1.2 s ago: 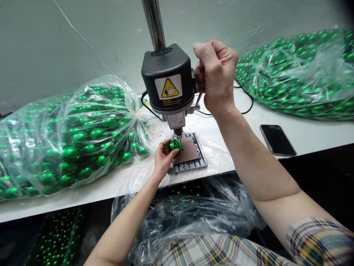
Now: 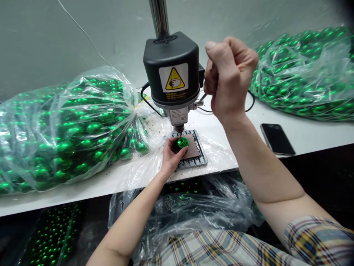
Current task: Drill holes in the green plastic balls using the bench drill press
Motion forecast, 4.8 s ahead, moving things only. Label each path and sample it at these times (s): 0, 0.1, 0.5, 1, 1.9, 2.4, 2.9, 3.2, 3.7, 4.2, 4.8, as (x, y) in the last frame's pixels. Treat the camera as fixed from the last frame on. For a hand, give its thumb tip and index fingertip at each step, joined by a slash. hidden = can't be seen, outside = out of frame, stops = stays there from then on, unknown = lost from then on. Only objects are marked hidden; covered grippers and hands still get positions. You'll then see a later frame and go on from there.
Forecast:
drill press feed lever: (205, 95) (206, 97) (204, 110) (204, 107) (201, 88) (200, 86) (201, 87) (201, 90) (204, 92) (204, 90) (203, 102)
green plastic ball: hidden hidden hidden hidden hidden hidden hidden (163, 141) (172, 142) (183, 144) (183, 144)
right hand: (206, 41)/(224, 75) (208, 53)/(224, 86) (214, 101)/(226, 124) (211, 90)/(224, 117) (199, 28)/(214, 63) (198, 27)/(213, 64) (201, 32)/(213, 65) (201, 12)/(214, 63) (199, 12)/(219, 58) (198, 12)/(218, 57) (213, 72)/(222, 108)

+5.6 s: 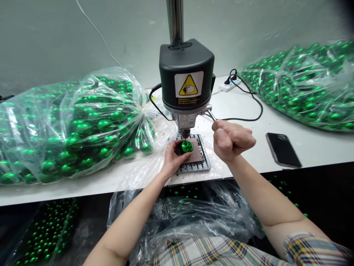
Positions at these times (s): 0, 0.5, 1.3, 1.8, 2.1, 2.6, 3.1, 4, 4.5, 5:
drill press feed lever: (212, 117) (214, 99) (212, 98) (213, 98) (214, 98) (217, 99) (216, 99) (216, 99) (214, 108) (213, 116)
green plastic ball: (187, 147) (184, 201) hidden hidden hidden hidden hidden hidden hidden hidden
green plastic ball: hidden hidden hidden (156, 128) (167, 144) (172, 150) (177, 143) (187, 148) stops
left hand: (191, 153)/(184, 142) (186, 212)/(186, 192) (157, 134)/(155, 128) (159, 126)/(158, 123) (165, 142)/(164, 137) (170, 148)/(167, 144) (179, 147)/(171, 140) (191, 153)/(185, 142) stops
right hand: (215, 134)/(230, 148) (222, 22)/(231, 69) (220, 39)/(230, 78) (225, 27)/(232, 77) (222, 29)/(232, 74) (235, 14)/(235, 74) (226, 28)/(234, 71) (230, 19)/(236, 71) (233, 69)/(235, 105) (222, 124)/(231, 141)

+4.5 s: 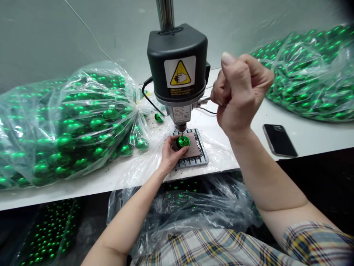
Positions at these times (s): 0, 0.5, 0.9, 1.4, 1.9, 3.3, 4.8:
drill press feed lever: (208, 99) (208, 108) (209, 94) (208, 89) (207, 87) (212, 87) (208, 101)
green plastic ball: (159, 117) (159, 117) (159, 117) (159, 117) (158, 118) (178, 141) (184, 142)
left hand: (189, 146)/(180, 138) (188, 147)/(180, 138) (186, 147)/(178, 139) (171, 171)/(175, 168) (164, 120)/(163, 117) (178, 145)/(177, 135) (190, 148)/(181, 137)
right hand: (227, 52)/(230, 95) (217, 116)/(227, 133) (222, 20)/(228, 79) (212, 9)/(225, 59) (216, 4)/(223, 60) outside/(225, 55) (226, 65)/(231, 105)

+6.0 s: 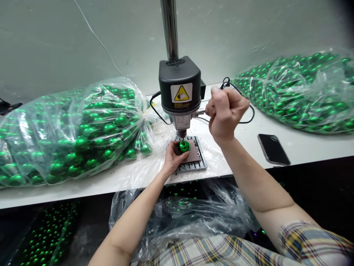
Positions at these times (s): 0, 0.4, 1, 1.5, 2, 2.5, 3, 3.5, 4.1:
drill press feed lever: (204, 112) (205, 102) (203, 101) (202, 99) (203, 99) stops
green plastic ball: hidden hidden hidden hidden (162, 127) (162, 146) (176, 147) (180, 148) (181, 145)
left hand: (190, 152)/(181, 144) (184, 155)/(176, 148) (165, 155)/(173, 153) unknown
right hand: (213, 90)/(218, 115) (198, 56)/(211, 75) (199, 56)/(210, 78) (199, 56)/(210, 80) (200, 52)/(210, 78) (202, 52)/(210, 78) (210, 34)/(211, 75) (203, 45)/(212, 75) (204, 44)/(212, 74)

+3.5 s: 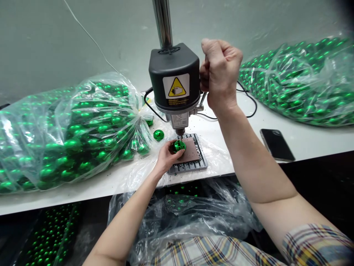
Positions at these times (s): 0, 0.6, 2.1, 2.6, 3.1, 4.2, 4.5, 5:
drill press feed lever: (204, 97) (204, 97) (202, 110) (203, 114) (203, 112) (203, 98) stops
green plastic ball: (159, 135) (159, 135) (159, 135) (159, 135) (159, 135) (158, 131) (169, 146) (180, 144)
left hand: (185, 150)/(180, 141) (185, 146)/(181, 140) (188, 152)/(181, 141) (188, 152)/(182, 142) (188, 151)/(181, 141) (160, 130)/(156, 126) (167, 145)/(165, 140) (184, 149)/(176, 140)
right hand: (201, 26)/(213, 65) (202, 25)/(213, 64) (214, 85)/(223, 115) (214, 115)/(222, 132) (216, 100)/(222, 124) (199, 44)/(215, 69) (202, 47)/(215, 68) (203, 45)/(216, 66)

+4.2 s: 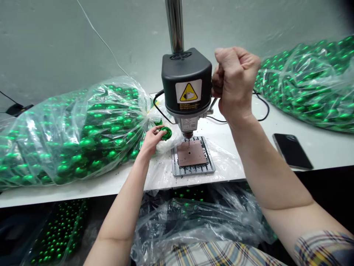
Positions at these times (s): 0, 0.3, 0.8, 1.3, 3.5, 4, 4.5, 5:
green plastic ball: (165, 133) (177, 148) (188, 146) (190, 148) hidden hidden hidden hidden
green plastic ball: hidden hidden hidden hidden (165, 124) (174, 144) (180, 148) (188, 147)
left hand: (167, 132)/(164, 128) (175, 147)/(173, 142) (191, 151)/(183, 142) (195, 152)/(187, 145) (171, 126)/(169, 119) (173, 143)/(172, 137) (180, 145)/(176, 140) (192, 154)/(186, 143)
right hand: (212, 48)/(227, 73) (215, 51)/(228, 72) (216, 49)/(229, 70) (216, 38)/(229, 72) (216, 37)/(227, 75) (213, 44)/(228, 75) (215, 43)/(229, 71) (216, 37)/(229, 71)

